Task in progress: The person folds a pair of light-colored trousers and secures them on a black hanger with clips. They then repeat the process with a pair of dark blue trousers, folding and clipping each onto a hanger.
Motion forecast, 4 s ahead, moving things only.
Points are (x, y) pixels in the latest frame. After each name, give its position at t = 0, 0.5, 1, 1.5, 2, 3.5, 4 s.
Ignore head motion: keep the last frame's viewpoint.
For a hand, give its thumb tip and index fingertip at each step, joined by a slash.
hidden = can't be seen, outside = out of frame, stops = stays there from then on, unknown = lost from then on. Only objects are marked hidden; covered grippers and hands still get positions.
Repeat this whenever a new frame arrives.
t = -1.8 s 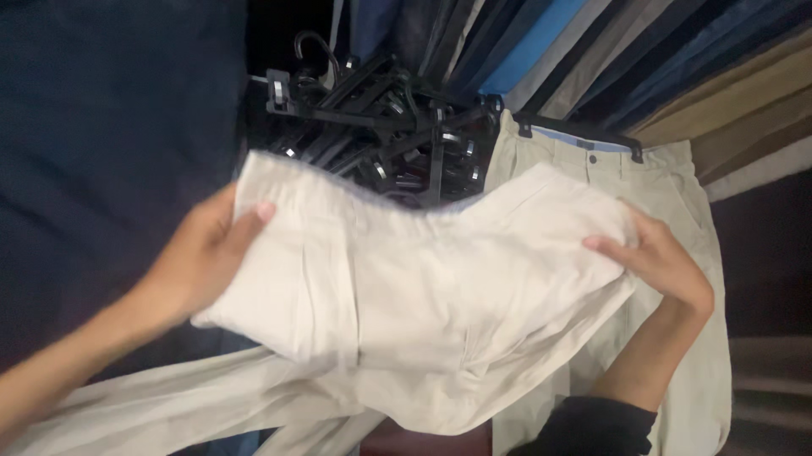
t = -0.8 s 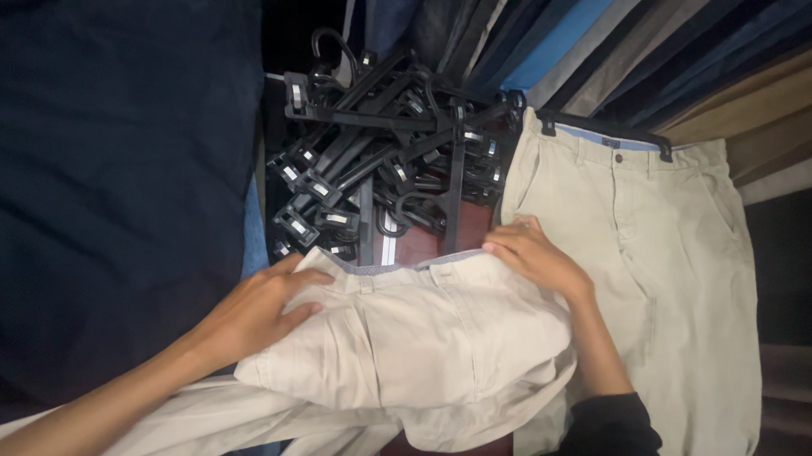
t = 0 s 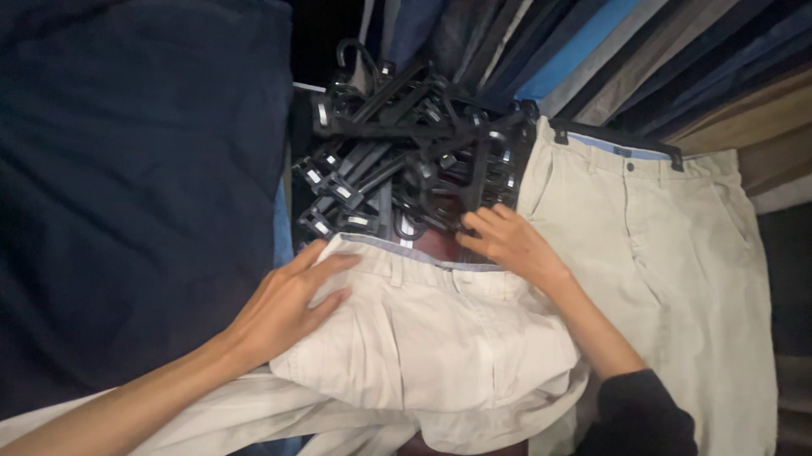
cream trousers: (425, 355) (423, 354) (428, 350) (434, 323) (430, 310) stops
black clip hanger: (473, 196) (500, 189) (569, 241) (617, 225) (578, 220) (459, 175) (464, 174)
left hand: (345, 292)/(356, 256) (346, 291)/(361, 264) (340, 284)/(355, 256) (337, 242)/(351, 205) (354, 216)/(357, 199) (381, 221)/(373, 208) (381, 233)/(374, 212)
right hand: (481, 244)/(460, 234) (494, 192)/(491, 192) (519, 226)/(531, 221) (564, 195)/(583, 192) (513, 198)/(539, 190) (413, 195)/(417, 182) (398, 201)/(390, 183)

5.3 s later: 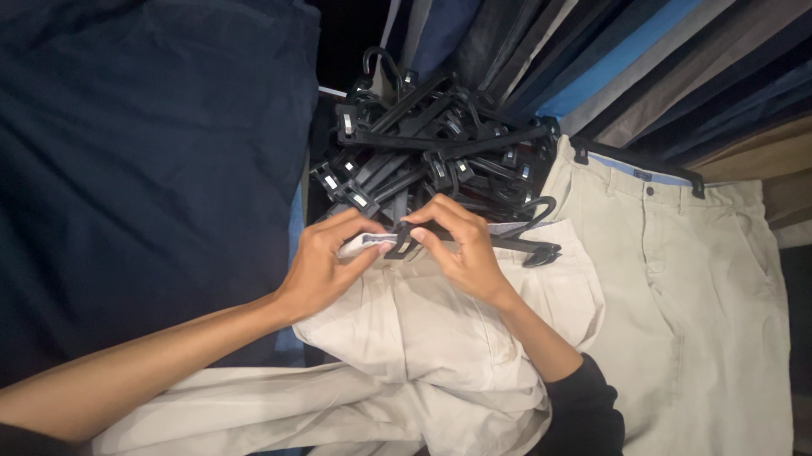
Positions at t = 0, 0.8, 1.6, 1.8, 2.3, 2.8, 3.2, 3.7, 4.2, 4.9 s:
cream trousers: (438, 342) (435, 348) (443, 349) (441, 349) (444, 346) (449, 337) (453, 331) (464, 330) (467, 332) (460, 337)
black clip hanger: (480, 238) (463, 228) (477, 233) (475, 245) (487, 240) (481, 239) (488, 220) (498, 194) (498, 202) (489, 205)
left hand: (386, 247)/(383, 234) (377, 239)/(376, 226) (361, 213)/(360, 199) (374, 206)/(360, 172) (558, 295)/(571, 280) (565, 299)/(547, 290) (588, 252)/(584, 248) (608, 205)/(603, 201) (603, 221)/(598, 219) (547, 240)/(559, 202)
right hand: (414, 233)/(409, 221) (516, 233)/(514, 233) (553, 276)/(557, 264) (554, 288)/(554, 271) (587, 269)/(587, 257) (587, 267)/(591, 257) (595, 256)/(601, 253) (606, 258)/(618, 257) (610, 249)/(623, 248) (609, 248)/(590, 223)

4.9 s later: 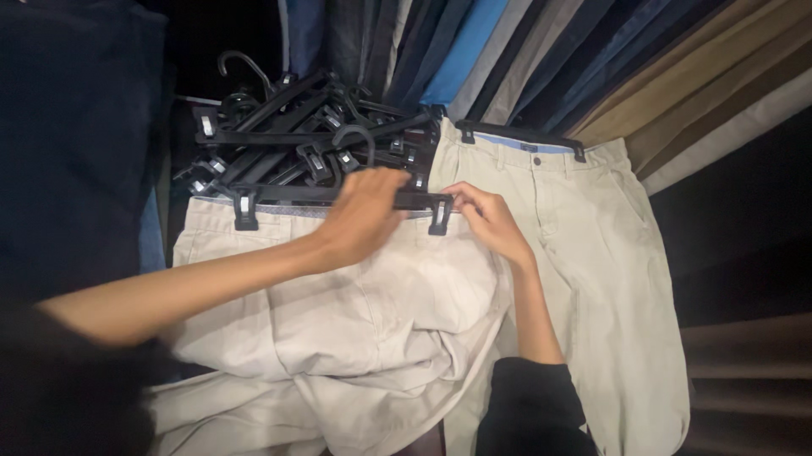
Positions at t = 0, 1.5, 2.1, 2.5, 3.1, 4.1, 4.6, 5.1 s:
black clip hanger: (340, 195) (341, 210) (331, 212) (317, 212) (306, 220) stops
left hand: (402, 216)/(403, 179) (226, 238)/(221, 237) (225, 246)/(225, 238) (248, 281)/(235, 247) (272, 391)/(287, 361) (271, 347)/(289, 319) (273, 349)/(289, 322) (266, 322)/(264, 291)
right hand: (463, 210)/(442, 192) (441, 214)/(437, 189) (429, 216)/(432, 194) (422, 243)/(422, 220) (425, 348)/(409, 334) (424, 322)/(427, 310) (426, 324)/(427, 313) (414, 258)/(418, 255)

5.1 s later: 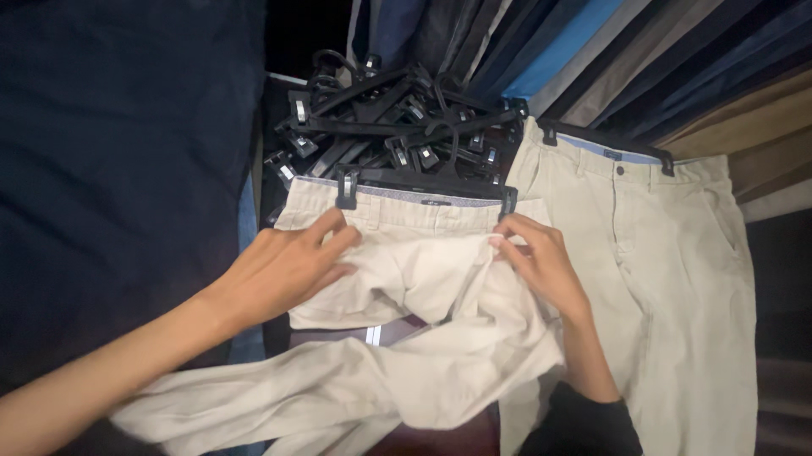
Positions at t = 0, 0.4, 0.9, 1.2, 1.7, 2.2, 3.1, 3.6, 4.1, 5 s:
cream trousers: (419, 298) (408, 294) (407, 285) (409, 280) (412, 281) (406, 286) (413, 283) (411, 257) (397, 240) (408, 246)
left hand: (346, 272)/(347, 242) (337, 373)/(339, 321) (369, 227)/(374, 217) (443, 191)/(439, 180) (392, 275)/(388, 258) (360, 386)/(334, 346) (362, 354)/(380, 338) (241, 121)/(264, 78) (251, 144)/(165, 54) (319, 184)/(285, 138)
right hand: (493, 241)/(496, 239) (478, 239)/(486, 224) (487, 230)/(480, 224) (480, 261)/(486, 187) (569, 183)/(573, 171) (475, 248)/(465, 222) (609, 203)/(607, 195) (584, 265)/(590, 210) (553, 285)/(549, 257) (569, 240)/(553, 194)

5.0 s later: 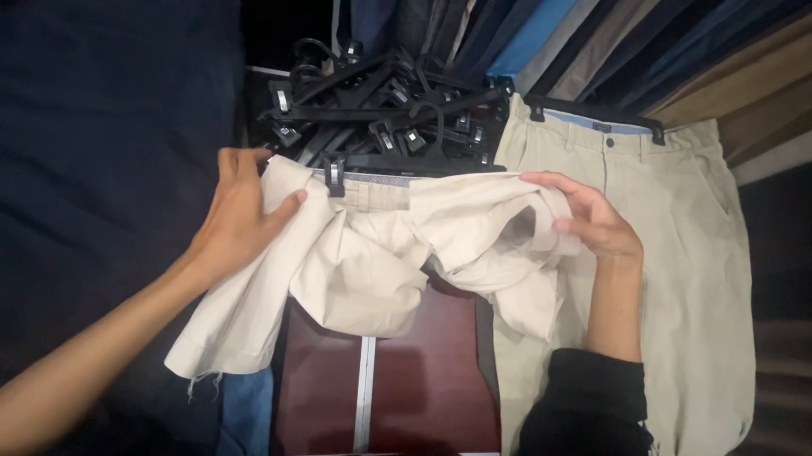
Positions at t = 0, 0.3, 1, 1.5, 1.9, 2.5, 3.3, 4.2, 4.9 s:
cream trousers: (393, 247) (394, 250) (398, 255) (402, 258) (420, 253) (556, 308) (666, 222) (620, 201) (667, 216)
black clip hanger: (419, 163) (417, 165) (415, 173) (421, 172) (422, 163) (610, 214) (760, 135) (692, 107) outside
left hand: (299, 194)/(263, 153) (306, 202)/(276, 172) (313, 220)/(305, 199) (315, 216)/(305, 195) (298, 189)/(286, 173) (458, 223)/(459, 202) (624, 134)/(625, 123) (601, 67)/(579, 75) (699, 123)/(703, 113)
right hand: (553, 226)/(532, 182) (516, 217)/(526, 184) (509, 218)/(531, 184) (519, 215)/(524, 194) (561, 197)/(549, 178) (782, 274)/(759, 253) outside (776, 168)/outside (797, 195)/outside

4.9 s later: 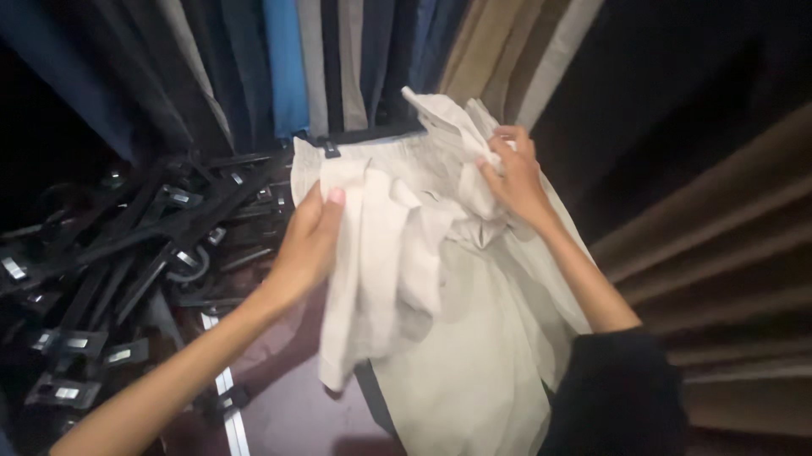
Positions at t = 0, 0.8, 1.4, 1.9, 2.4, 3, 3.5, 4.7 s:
cream trousers: (425, 228) (517, 286) (528, 273) (510, 252) (525, 245) (548, 237) (538, 229) (555, 248)
left hand: (339, 192)/(351, 174) (544, 410)/(552, 397) (571, 399)/(564, 390) (551, 288)/(548, 269) (579, 289)/(574, 258) (577, 257)/(566, 237) (600, 282)/(600, 275) (586, 301)/(588, 295)
right hand: (481, 166)/(487, 150) (681, 433)/(674, 419) (698, 399)/(681, 397) (670, 378)/(664, 363) (663, 381)/(663, 368) (769, 357)/(768, 358) (741, 388)/(700, 368) outside

